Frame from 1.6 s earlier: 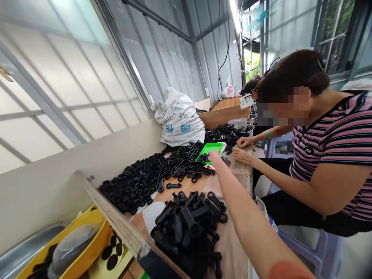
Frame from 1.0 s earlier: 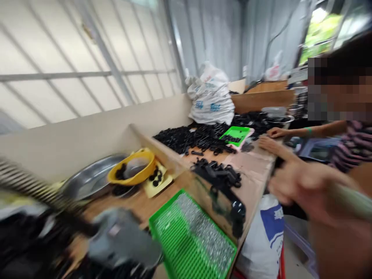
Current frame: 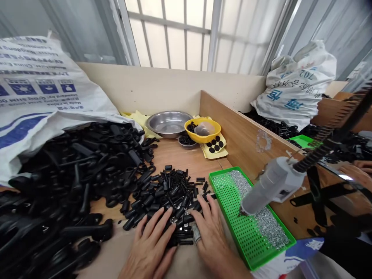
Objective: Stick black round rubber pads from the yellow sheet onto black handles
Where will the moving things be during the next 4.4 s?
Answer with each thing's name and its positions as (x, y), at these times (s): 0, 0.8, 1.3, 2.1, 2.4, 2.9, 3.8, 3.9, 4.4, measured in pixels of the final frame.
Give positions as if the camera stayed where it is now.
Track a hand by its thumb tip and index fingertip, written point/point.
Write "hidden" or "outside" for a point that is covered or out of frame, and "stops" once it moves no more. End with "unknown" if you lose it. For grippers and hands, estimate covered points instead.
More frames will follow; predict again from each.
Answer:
pile of small black plastic tubes: (167, 201) (161, 199) (159, 195) (158, 198) (158, 197) (159, 196) (170, 197) (166, 197) (165, 194)
left hand: (166, 242)/(176, 226) (173, 239)/(173, 240) (170, 225)/(174, 220) (184, 214)/(186, 214) (183, 216)/(187, 215) (168, 211)/(178, 209) (155, 195)/(162, 191) (177, 194)/(184, 192) (198, 190)/(201, 191)
right hand: (207, 239)/(190, 214) (200, 235)/(185, 215) (190, 227)/(179, 210) (195, 205)/(185, 200) (196, 205)/(188, 200) (200, 203)/(192, 199) (216, 238)/(201, 220) (219, 237)/(204, 219) (215, 223)/(205, 208)

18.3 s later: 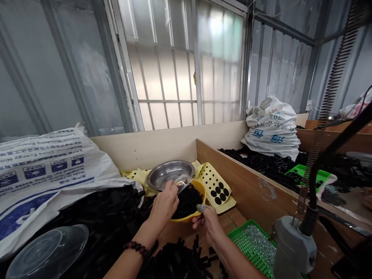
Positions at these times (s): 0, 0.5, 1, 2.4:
yellow plastic basket: (187, 201) (188, 192) (184, 189) hidden
small clear plastic bowl: (181, 184) (184, 201) (187, 217) (162, 229)
right hand: (198, 204)/(197, 212) (203, 198)/(201, 205) (201, 197)/(201, 203) (166, 223)/(169, 231)

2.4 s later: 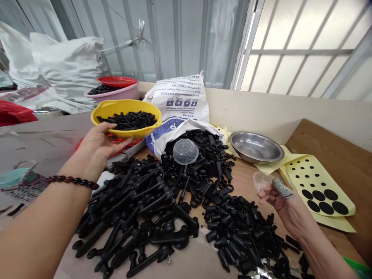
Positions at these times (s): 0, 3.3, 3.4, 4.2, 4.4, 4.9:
yellow plastic basket: hidden (153, 128) (254, 156) (148, 133) stops
larger clear plastic container: (185, 151) (188, 141) (189, 139) (225, 161) (227, 161) (235, 177)
small clear plastic bowl: (263, 183) (256, 173) (254, 171) (233, 178) (232, 176) (236, 174)
right hand: (273, 181)/(268, 189) (263, 188)/(258, 189) (261, 186)/(256, 187) (246, 197)/(239, 189) (249, 200)/(237, 187) (252, 174)/(247, 159)

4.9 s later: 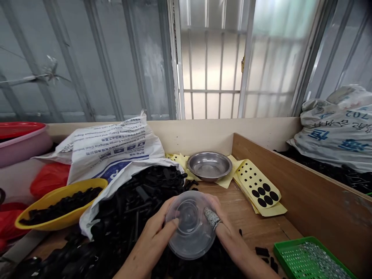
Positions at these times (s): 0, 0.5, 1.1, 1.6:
larger clear plastic container: (190, 225) (157, 246) (163, 217) (195, 218)
small clear plastic bowl: (191, 219) (159, 242) (191, 215) (195, 216)
left hand: (176, 217)/(182, 199) (148, 241)/(161, 211) (151, 208)/(155, 189) (180, 203)/(187, 196)
right hand: (205, 213)/(198, 195) (183, 217)/(177, 203) (197, 201)/(193, 194) (207, 197)/(198, 190)

